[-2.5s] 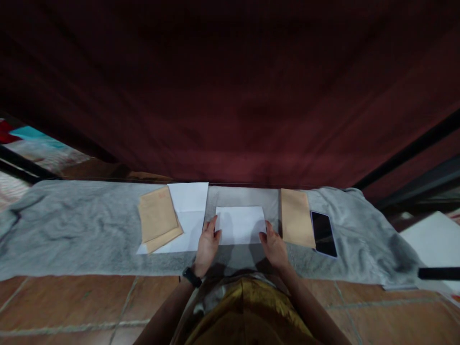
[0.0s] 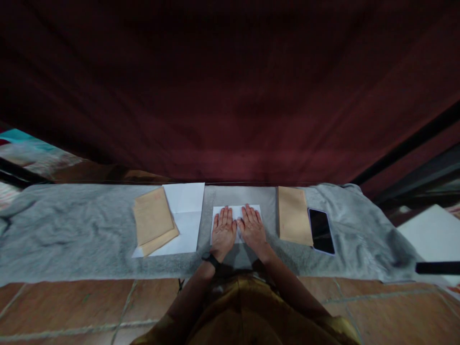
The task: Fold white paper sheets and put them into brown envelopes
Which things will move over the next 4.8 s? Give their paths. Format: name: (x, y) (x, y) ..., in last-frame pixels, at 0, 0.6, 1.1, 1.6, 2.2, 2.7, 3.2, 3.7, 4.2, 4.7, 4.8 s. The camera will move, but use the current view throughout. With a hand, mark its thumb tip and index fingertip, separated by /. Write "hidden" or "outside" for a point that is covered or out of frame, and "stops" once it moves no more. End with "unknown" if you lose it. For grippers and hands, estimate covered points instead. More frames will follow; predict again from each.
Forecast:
white paper sheet: (236, 223) (237, 223) (237, 223) (238, 224) (240, 224) (240, 216) (238, 210) (240, 222) stops
left hand: (232, 224)/(230, 210) (221, 226)/(215, 213) (230, 237)/(228, 222) (218, 224)/(215, 216) (216, 218)/(219, 215) (230, 224)/(230, 222) (221, 222)/(221, 217) (219, 224)/(222, 212) (239, 235)/(242, 220) (240, 239)/(242, 227) (236, 238)/(242, 227)
right hand: (240, 222)/(242, 210) (254, 224)/(260, 210) (241, 241)/(242, 225) (250, 240)/(253, 224) (246, 229)/(239, 219) (240, 236)/(235, 227) (256, 213)/(254, 215) (252, 242)/(247, 249) (236, 221)/(231, 215) (240, 221)/(235, 211) (240, 225)/(236, 215)

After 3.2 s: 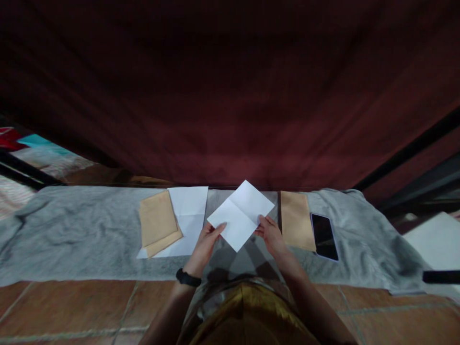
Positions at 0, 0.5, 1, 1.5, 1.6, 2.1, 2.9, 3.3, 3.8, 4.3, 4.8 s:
white paper sheet: (241, 214) (243, 226) stops
left hand: (224, 225)/(224, 220) (222, 227)/(225, 216) (241, 239)/(245, 224) (242, 243)/(244, 231) (239, 242)/(244, 231) (242, 229)/(245, 218) (241, 227)/(239, 213) (229, 227)/(223, 213) (242, 238)/(244, 223) (231, 235)/(227, 221) (244, 232)/(242, 217)
right hand: (258, 216)/(257, 219) (254, 246)/(249, 253) (238, 225)/(233, 219) (242, 225)/(238, 215) (243, 229)/(238, 219) (245, 250)/(240, 237) (248, 224)/(251, 212) (257, 225)/(262, 213) (246, 227)/(246, 214) (249, 227)/(252, 215) (255, 229)/(260, 216)

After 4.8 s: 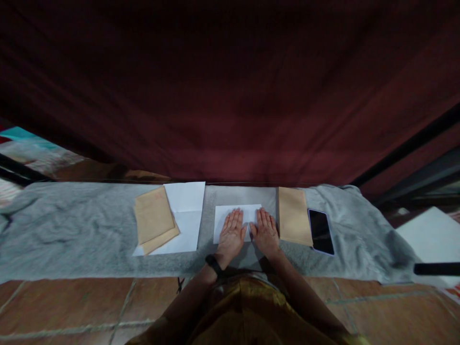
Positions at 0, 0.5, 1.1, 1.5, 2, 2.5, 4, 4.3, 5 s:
white paper sheet: (239, 222) (239, 223) (239, 224) (240, 224) (237, 206) (240, 241) (242, 230) (242, 230) (241, 224)
left hand: (242, 228)/(240, 213) (239, 222)/(237, 209) (232, 225)/(227, 211) (232, 228)/(224, 213) (210, 222)/(208, 212) (222, 224)/(217, 215) (230, 241)/(226, 235) (220, 230)/(219, 228) (224, 230)/(224, 228)
right hand: (252, 225)/(258, 211) (248, 222)/(250, 211) (253, 222)/(258, 210) (262, 219)/(262, 216) (264, 211)/(259, 206) (261, 259)/(249, 255) (245, 231)/(240, 222) (244, 235)/(240, 224) (242, 234)/(238, 223)

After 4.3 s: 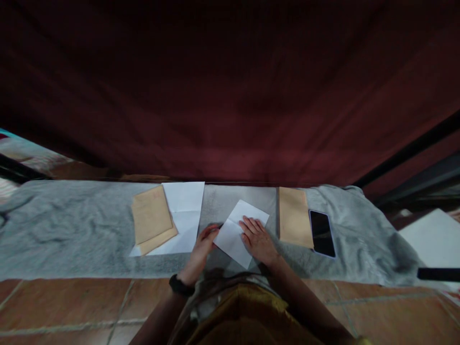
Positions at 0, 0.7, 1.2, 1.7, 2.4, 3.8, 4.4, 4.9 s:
left hand: (219, 231)/(218, 229) (222, 230)/(223, 228) (243, 233)/(239, 217) (253, 223)/(254, 211) (233, 215)/(234, 203) (244, 232)/(246, 220) (237, 238)/(236, 224) (238, 238)/(240, 224)
right hand: (244, 236)/(239, 224) (241, 235)/(237, 224) (246, 237)/(244, 223) (250, 241)/(249, 226) (239, 216)/(239, 204) (253, 238)/(252, 225) (257, 237)/(254, 225) (246, 236)/(245, 224)

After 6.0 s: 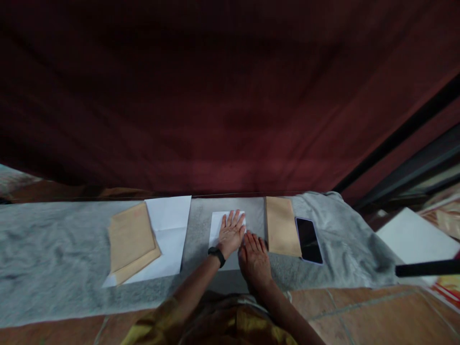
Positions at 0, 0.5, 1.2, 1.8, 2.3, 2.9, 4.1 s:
left hand: (243, 227)/(244, 215) (226, 236)/(225, 222) (215, 240)/(214, 226) (227, 253)/(230, 237) (231, 252)/(230, 238) (244, 226)/(245, 215) (225, 261)/(226, 243)
right hand: (245, 250)/(243, 237) (246, 249)/(245, 236) (242, 250)/(242, 237) (235, 251)/(234, 238) (244, 250)/(243, 237) (246, 259)/(242, 244) (237, 251)/(233, 239)

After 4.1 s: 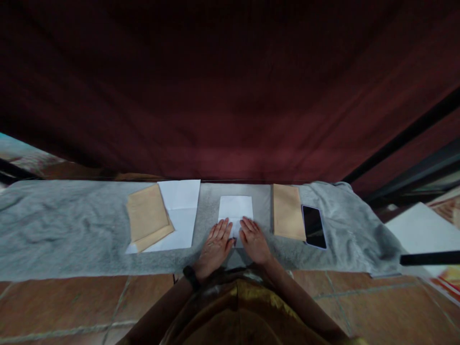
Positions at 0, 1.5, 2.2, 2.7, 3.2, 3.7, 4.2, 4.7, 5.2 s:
white paper sheet: (236, 220) (238, 204) (230, 231) (232, 230) (244, 225) (233, 230) (229, 227) (234, 224) (234, 226)
left hand: (232, 240)/(233, 224) (220, 199)/(219, 200) (210, 241)/(222, 237) (245, 229)/(248, 218) (248, 232)/(235, 203) (222, 224)/(223, 221) (215, 225)/(216, 225) (221, 225)/(219, 228) (237, 232)/(236, 217)
right hand: (243, 232)/(239, 221) (249, 202)/(246, 202) (253, 241)/(240, 229) (255, 246)/(239, 234) (248, 217)/(233, 208) (231, 210)/(221, 202) (233, 234)/(227, 223) (241, 237)/(235, 228) (244, 238)/(239, 227)

